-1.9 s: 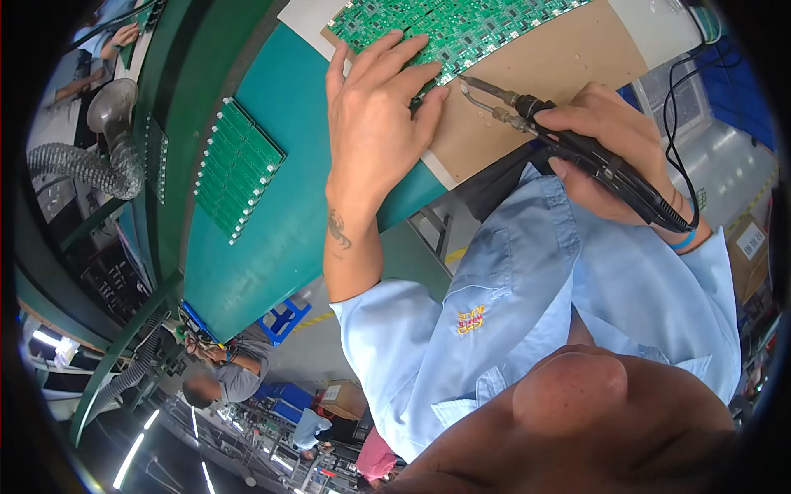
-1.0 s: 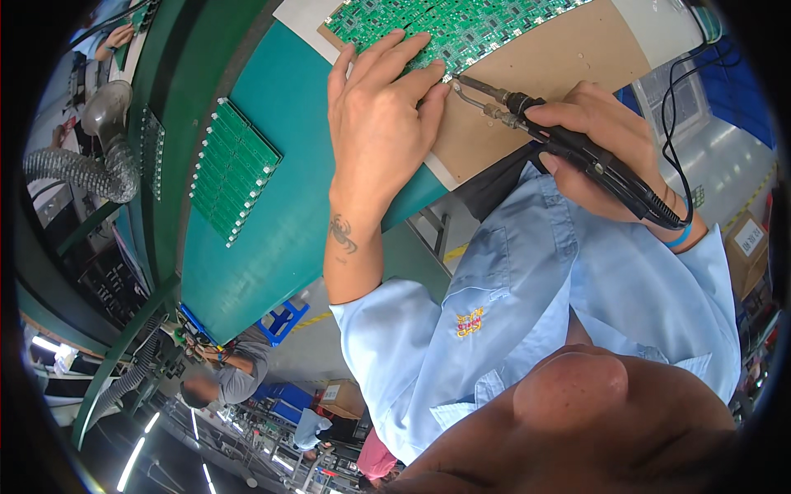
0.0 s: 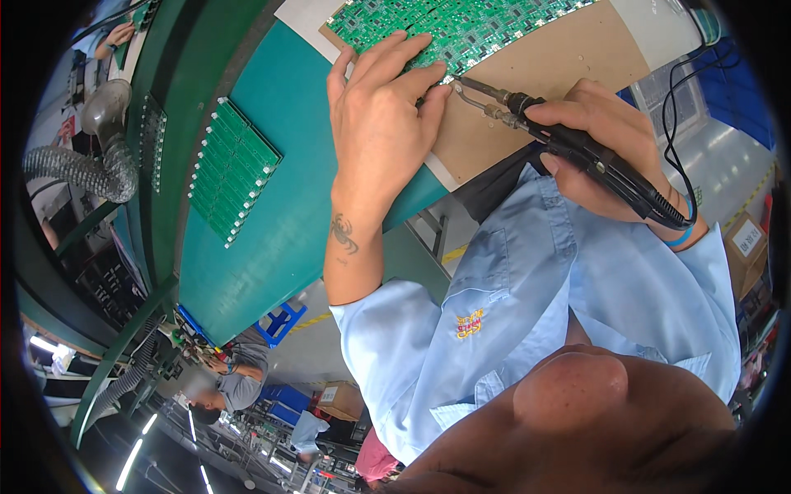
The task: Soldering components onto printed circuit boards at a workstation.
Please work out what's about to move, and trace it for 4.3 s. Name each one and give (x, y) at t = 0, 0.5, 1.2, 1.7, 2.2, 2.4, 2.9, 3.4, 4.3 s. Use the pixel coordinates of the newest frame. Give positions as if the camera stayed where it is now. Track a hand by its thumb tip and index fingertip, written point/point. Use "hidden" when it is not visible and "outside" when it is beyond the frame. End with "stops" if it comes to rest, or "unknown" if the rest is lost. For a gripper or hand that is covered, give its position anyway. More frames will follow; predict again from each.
black soldering iron: (573, 146) (629, 115) (671, 46) (617, 71) (659, 79) (648, 99) (586, 156) (576, 153) (575, 150)
green circuit board panel: (451, 21) (451, 21) (451, 21) (450, 3) (471, 7) (472, 9) (465, 13) stops
left hand: (438, 90)/(440, 73) (438, 92)/(437, 73) (424, 103)/(411, 70) (423, 112)/(352, 68) (432, 99)/(385, 31) (438, 97)/(437, 43) (435, 96)/(443, 60) (441, 93)/(452, 65) unknown
right hand: (559, 161)/(529, 117) (611, 124)/(600, 75) (644, 30)/outside (596, 86)/(599, 43) (626, 85)/(631, 47) (623, 109)/(621, 72) (572, 167)/(552, 133) (563, 169)/(537, 131) (557, 161)/(533, 128)

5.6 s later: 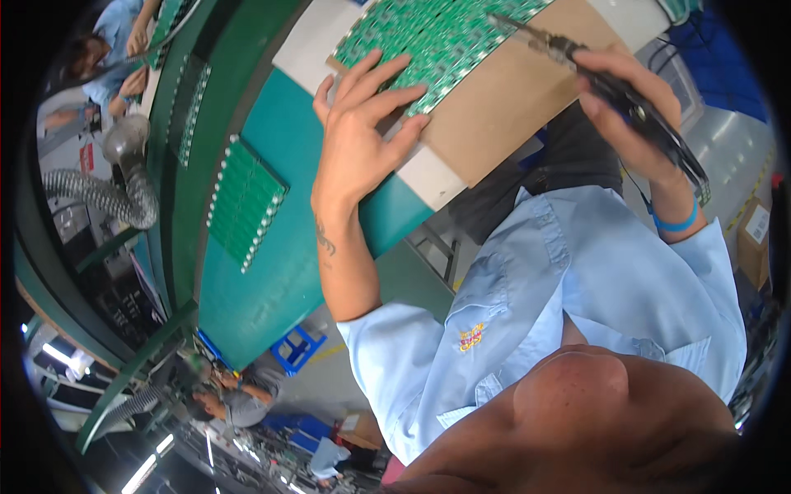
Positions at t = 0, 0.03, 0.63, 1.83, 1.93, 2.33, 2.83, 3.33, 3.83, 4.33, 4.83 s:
black soldering iron: (612, 93) (618, 78) (588, 15) (618, 31) (616, 31) (620, 33) (621, 29) (619, 29) (628, 29) (630, 29) (624, 18)
green circuit board panel: (426, 40) (426, 40) (452, 21) (462, 24) (460, 22) (446, 25) (495, 62) (494, 85) (494, 85) (493, 82) (429, 73)
left hand: (424, 123)/(426, 96) (424, 122)/(426, 94) (388, 94)/(361, 61) (344, 87)/(274, 74) (344, 85)/(271, 73) (332, 87)/(280, 72) (369, 145)/(361, 148) (398, 176)/(394, 183) (401, 173)/(398, 178) (403, 175)/(402, 178) (325, 155)/(307, 155)
right hand: (582, 105)/(572, 59) (585, 88)/(580, 40) (568, 6)/outside (547, 21)/outside (545, 19)/outside (550, 12)/outside (552, 19)/outside (556, 17)/outside (577, 27)/outside (584, 28)/outside (575, 17)/outside

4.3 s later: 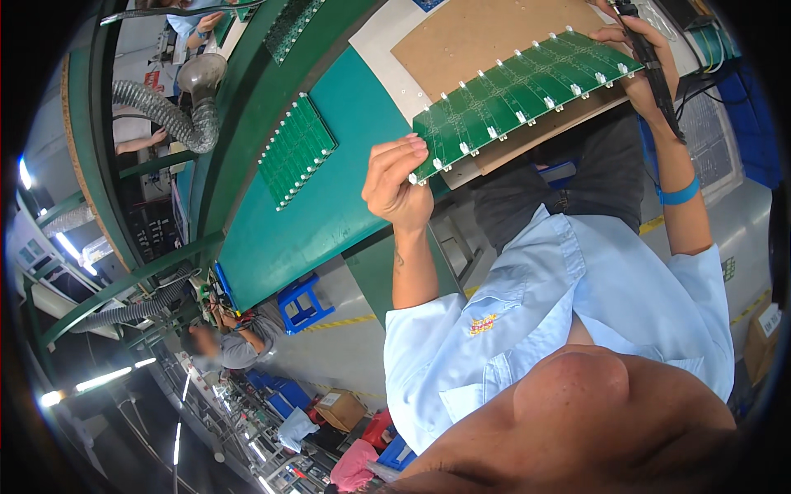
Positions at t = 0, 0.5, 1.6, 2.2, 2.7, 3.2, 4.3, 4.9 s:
black soldering iron: (648, 62) (644, 52) (647, 40) (644, 55) (626, 35) stops
green circuit board panel: (519, 94) (470, 77) (228, 97) outside stops
left hand: (428, 152)/(426, 152) (370, 120)/(356, 117) (233, 143)/(240, 139) (224, 148)/(225, 149) (203, 182)/(180, 170) (221, 193)/(200, 180) (262, 227)/(252, 217) (263, 266)/(258, 256)
right hand: (607, 57)/(621, 20) (602, 48)/(618, 15) (613, 53)/(628, 23) (610, 51)/(620, 22) (604, 36)/(610, 16) (596, 36)/(605, 14) stops

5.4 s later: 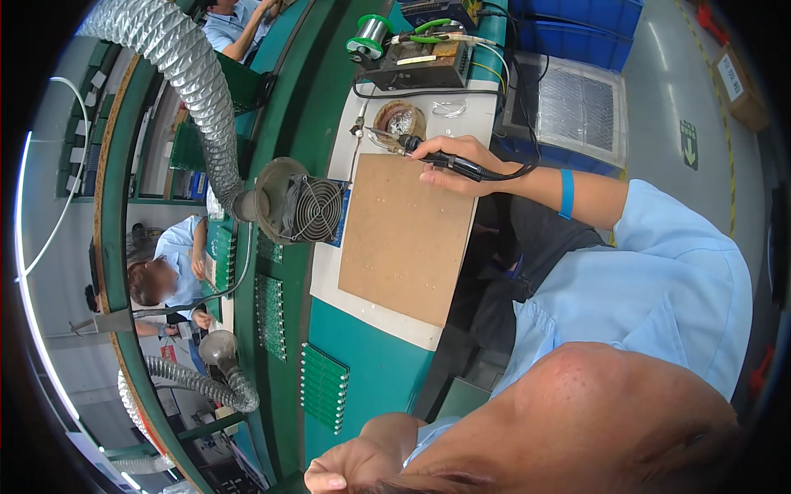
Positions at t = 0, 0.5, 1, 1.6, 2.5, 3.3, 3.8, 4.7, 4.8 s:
black soldering iron: (436, 157) (438, 157) (436, 160) (439, 159) (419, 118) stops
left hand: (337, 473)/(332, 469) outside (364, 357)/(348, 360) (390, 343)/(381, 350) (402, 338)/(391, 340) unknown
right hand: (429, 180)/(417, 160) (429, 177)/(420, 161) (429, 181)/(419, 162) (433, 175)/(422, 160) (438, 109)/(419, 113) (433, 117)/(421, 130) (409, 233)/(399, 226) (359, 369)/(337, 358) (342, 362)/(329, 352)

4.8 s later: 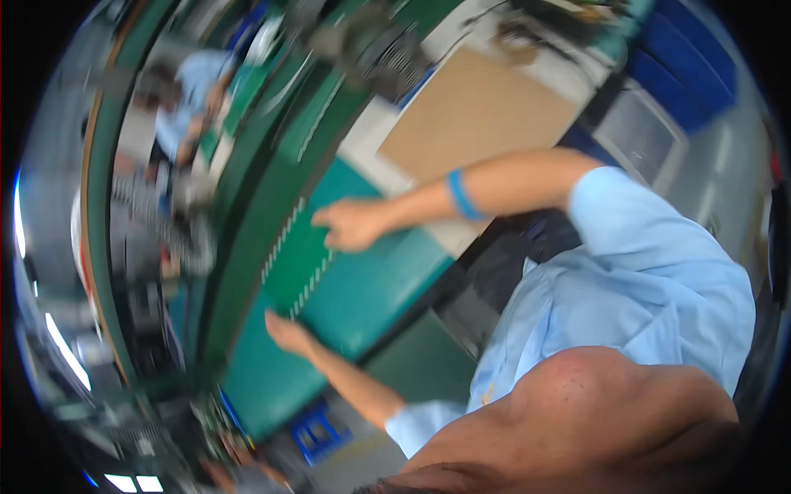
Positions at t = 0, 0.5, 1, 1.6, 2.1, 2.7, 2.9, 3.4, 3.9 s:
green circuit board panel: (297, 259) (299, 266) (299, 266) (299, 267) (296, 269) (307, 236) (341, 205) (427, 166) (421, 179)
right hand: (331, 243)/(319, 229) (321, 234)/(309, 220) (321, 240)/(308, 225) (325, 241)/(308, 229) (318, 239)/(302, 226) (337, 181)/(319, 160) (376, 147)/(357, 123) (469, 112)/(446, 85) (471, 95)/(450, 70)

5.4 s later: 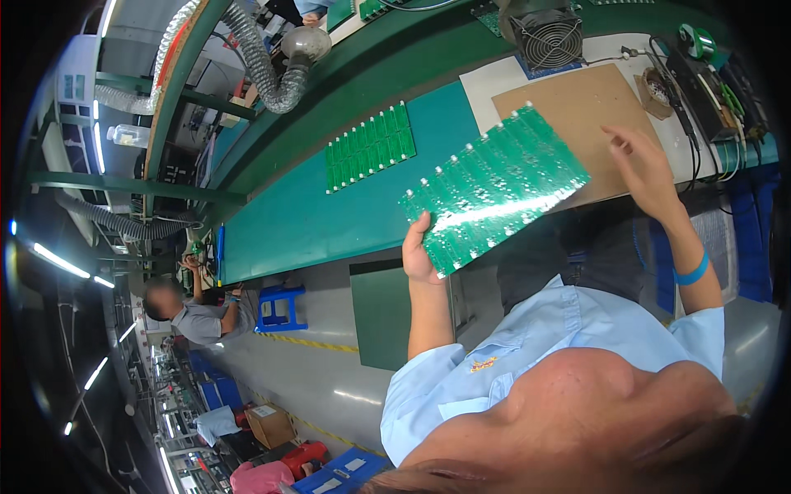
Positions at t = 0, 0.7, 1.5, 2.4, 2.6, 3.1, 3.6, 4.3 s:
green circuit board panel: (494, 191) (406, 167) (371, 186) (448, 172) (470, 175) (530, 184) stops
brown fiberboard sheet: (581, 130) (578, 149) (578, 139) (624, 96) (625, 92) (673, 153) (674, 163) (643, 180)
left hand: (421, 219)/(435, 191) (360, 215)/(370, 198) (336, 238)/(345, 223) (398, 206)/(410, 183) (416, 206)/(428, 181) (463, 192)/(485, 172) (478, 185)/(504, 166) (449, 178)/(490, 155)
right hand: (609, 170)/(604, 130) (588, 194)/(588, 176) (607, 190)/(609, 163) (660, 160)/(658, 144) (664, 162)/(665, 146) (678, 163)/(678, 147) (661, 168)/(660, 152) (626, 185)/(625, 160)

